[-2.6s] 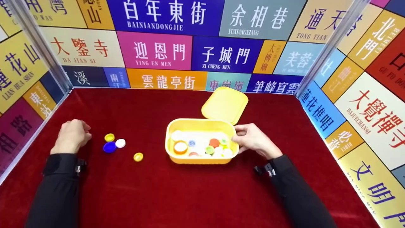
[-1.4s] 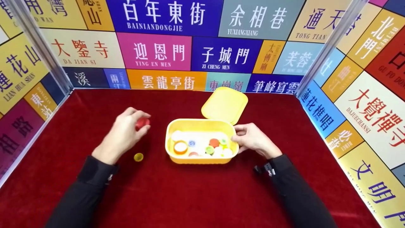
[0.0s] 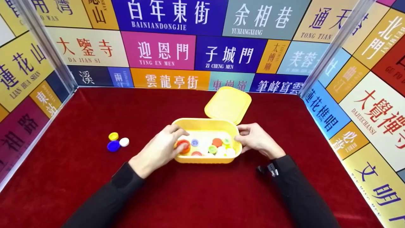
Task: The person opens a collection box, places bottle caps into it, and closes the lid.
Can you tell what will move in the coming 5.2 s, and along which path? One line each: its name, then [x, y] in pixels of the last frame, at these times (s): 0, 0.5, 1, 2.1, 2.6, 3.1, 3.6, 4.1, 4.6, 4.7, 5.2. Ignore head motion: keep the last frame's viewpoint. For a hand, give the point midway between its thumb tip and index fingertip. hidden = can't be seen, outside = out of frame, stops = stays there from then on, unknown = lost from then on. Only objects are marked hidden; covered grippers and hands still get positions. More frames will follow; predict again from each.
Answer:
yellow bottle cap: [113, 136] [113, 136] [113, 136] [117, 134] [116, 133] [118, 130] [139, 127] [163, 128] [190, 136] [193, 140] [195, 148]
left hand: [192, 138] [185, 132] [163, 123] [128, 132] [125, 133] [127, 128] [148, 124] [172, 125] [198, 135] [201, 138] [200, 139]

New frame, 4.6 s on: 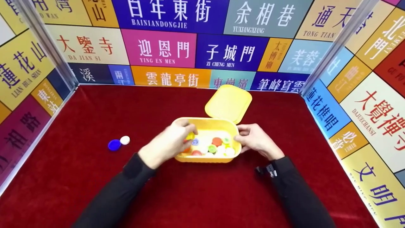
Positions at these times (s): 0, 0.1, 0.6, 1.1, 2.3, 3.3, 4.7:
yellow bottle cap: [190, 136] [193, 140] [195, 148] stops
white bottle cap: [125, 140] [125, 140] [125, 140] [125, 140] [127, 139] [135, 134] [191, 140]
left hand: [198, 135] [201, 138] [200, 139] [195, 134] [137, 135] [144, 130] [197, 139]

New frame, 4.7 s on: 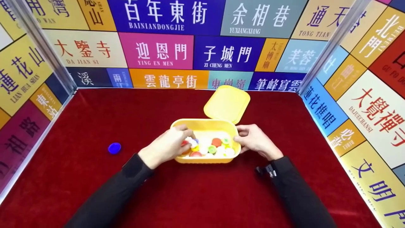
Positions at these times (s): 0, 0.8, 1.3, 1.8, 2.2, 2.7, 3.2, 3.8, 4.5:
blue bottle cap: [115, 148] [115, 148] [116, 147] [117, 147] [117, 147] [124, 138] [155, 127] [189, 135] [198, 136]
left hand: [197, 140] [174, 132] [138, 139] [122, 146] [122, 146] [133, 136] [164, 125] [197, 134] [197, 137]

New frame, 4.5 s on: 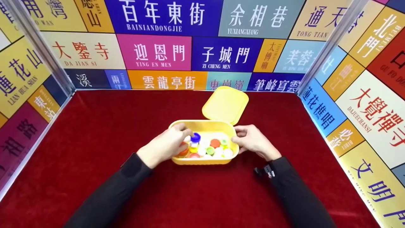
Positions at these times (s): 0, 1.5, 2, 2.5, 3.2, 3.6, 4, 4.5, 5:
yellow bottle cap: [141, 158] [141, 158] [140, 157] [140, 156] [145, 146] [169, 130] [192, 132] [200, 134] [208, 135]
left hand: [195, 138] [157, 137] [151, 153] [149, 154] [154, 143] [178, 128] [200, 130] [212, 129] [210, 129]

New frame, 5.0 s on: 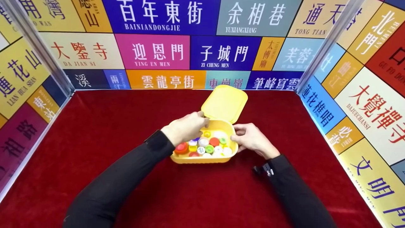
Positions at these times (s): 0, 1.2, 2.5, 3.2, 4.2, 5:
red bottle cap: [181, 148] [181, 148] [176, 147] [171, 150] [170, 146] [175, 149]
yellow bottle cap: [193, 149] [193, 149] [188, 150] [184, 152] hidden hidden
blue bottle cap: [196, 139] [196, 139] [191, 136] [187, 138] [190, 129] [195, 132]
yellow bottle cap: [207, 134] [207, 134] [204, 134] [198, 136] hidden [202, 134]
yellow plastic box: [202, 141] [202, 140] [198, 141] [192, 144] [194, 138] [192, 141]
left hand: [209, 128] [175, 128] [171, 131] [169, 133] [169, 128] [165, 130]

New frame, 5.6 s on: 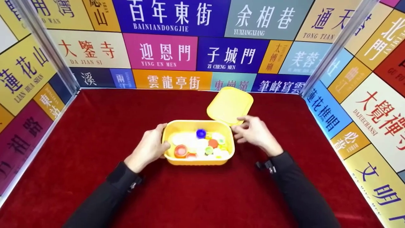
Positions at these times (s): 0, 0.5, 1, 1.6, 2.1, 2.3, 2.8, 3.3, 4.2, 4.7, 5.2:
yellow plastic lid: [230, 106] [230, 106] [230, 106] [230, 105] [232, 101] [237, 93] [231, 92] [218, 97] [208, 115] [211, 125] [210, 118]
left hand: [171, 130] [171, 130] [172, 130] [171, 131] [171, 130] [171, 128] [175, 112] [185, 101] [186, 111] [189, 117] [176, 102]
right hand: [238, 120] [248, 106] [245, 106] [243, 111] [246, 107] [251, 101] [251, 101] [244, 104] [246, 101] [241, 117] [245, 112]

